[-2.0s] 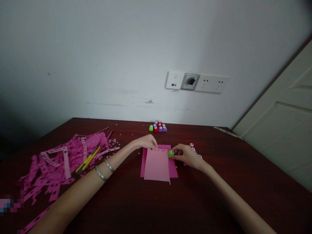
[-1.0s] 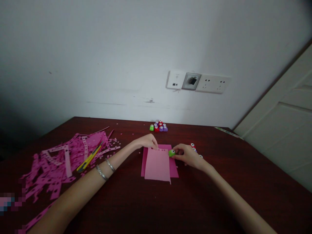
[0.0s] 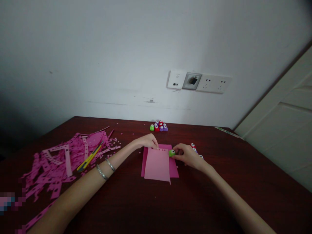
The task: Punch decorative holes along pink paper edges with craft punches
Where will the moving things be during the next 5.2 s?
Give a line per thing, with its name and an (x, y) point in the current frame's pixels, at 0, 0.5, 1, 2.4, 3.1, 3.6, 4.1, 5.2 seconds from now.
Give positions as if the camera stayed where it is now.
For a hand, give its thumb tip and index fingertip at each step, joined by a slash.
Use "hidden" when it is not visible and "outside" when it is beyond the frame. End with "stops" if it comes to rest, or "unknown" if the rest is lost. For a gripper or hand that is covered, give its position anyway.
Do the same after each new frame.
light pink paper sheet: (157, 164) (157, 165) (163, 161) (161, 158) (161, 159) (161, 159) (162, 159) (162, 165)
green craft punch: (172, 153) (172, 153) (175, 150) (176, 149) (175, 150) (175, 150) (175, 150) (170, 154)

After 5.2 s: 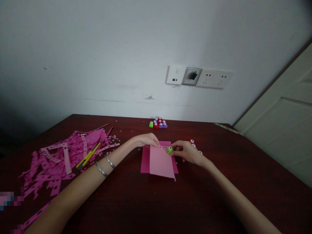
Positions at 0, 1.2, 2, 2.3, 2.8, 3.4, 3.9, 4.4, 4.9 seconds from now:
green craft punch: (170, 150) (170, 152) (170, 153) (170, 153) (170, 153) (170, 153) (174, 148) (177, 143) (176, 143)
left hand: (160, 148)/(160, 149) (165, 147)/(159, 149) (175, 150)/(164, 155) (175, 150)/(165, 155) (173, 149)/(164, 153) (170, 176)/(163, 154) (167, 175)/(162, 153) (165, 169)/(159, 149) (163, 152)/(161, 139)
right hand: (171, 153)/(170, 149) (172, 149)/(174, 149) (168, 151)/(172, 153) (168, 153)/(170, 153) (168, 152)/(174, 153) (172, 156)/(170, 147) (175, 149)/(175, 147) (178, 145)/(179, 144) (178, 140)/(178, 138)

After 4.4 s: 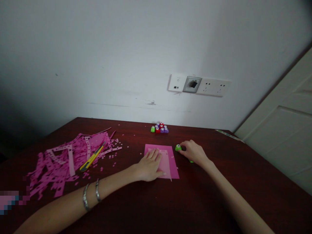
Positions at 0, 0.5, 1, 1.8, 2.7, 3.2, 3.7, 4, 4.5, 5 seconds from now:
green craft punch: (153, 129) (153, 129) (153, 129) (157, 127) (170, 140) (173, 152) stops
left hand: (166, 174)/(161, 154) (165, 157)/(163, 144) (153, 134)/(152, 127) (156, 130)/(154, 127) (170, 146)/(169, 141) (153, 150)/(153, 148) (153, 152)/(153, 150) (154, 151)/(154, 151) (154, 148)/(154, 148) (154, 148)/(154, 148)
right hand: (180, 150)/(180, 149) (180, 146)/(179, 144) (178, 146)/(176, 148) (177, 144)/(174, 144) (169, 144)/(169, 142) (174, 154)/(173, 154) (172, 156)/(172, 157) stops

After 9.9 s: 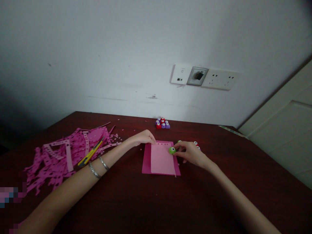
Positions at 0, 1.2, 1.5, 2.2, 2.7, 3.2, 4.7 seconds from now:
green craft punch: (172, 150) (172, 153) (172, 153) (172, 154) (172, 154) (172, 154) (181, 133)
left hand: (155, 144)/(156, 144) (166, 141)/(162, 147) (172, 143)/(165, 151) (176, 144)/(166, 154) (176, 148)/(167, 155) (175, 149)/(165, 155) (160, 162)/(158, 153)
right hand: (173, 153)/(173, 150) (173, 146)/(178, 157) (171, 148)/(178, 160) (170, 149)/(179, 162) (170, 149)/(178, 161) (169, 151)/(176, 161) (181, 135)/(183, 134)

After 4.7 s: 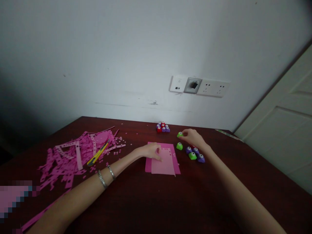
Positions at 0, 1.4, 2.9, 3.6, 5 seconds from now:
red craft punch: (159, 130) (159, 129) (168, 148) (177, 153) (177, 153)
left hand: (162, 162)/(159, 154) (161, 135)/(158, 135) (168, 154)/(166, 148) (166, 150)/(163, 148) (157, 146)/(156, 147)
right hand: (180, 137)/(182, 137) (178, 150)/(180, 156) (175, 153)/(172, 151) (179, 158)/(178, 155) (178, 157)/(177, 154)

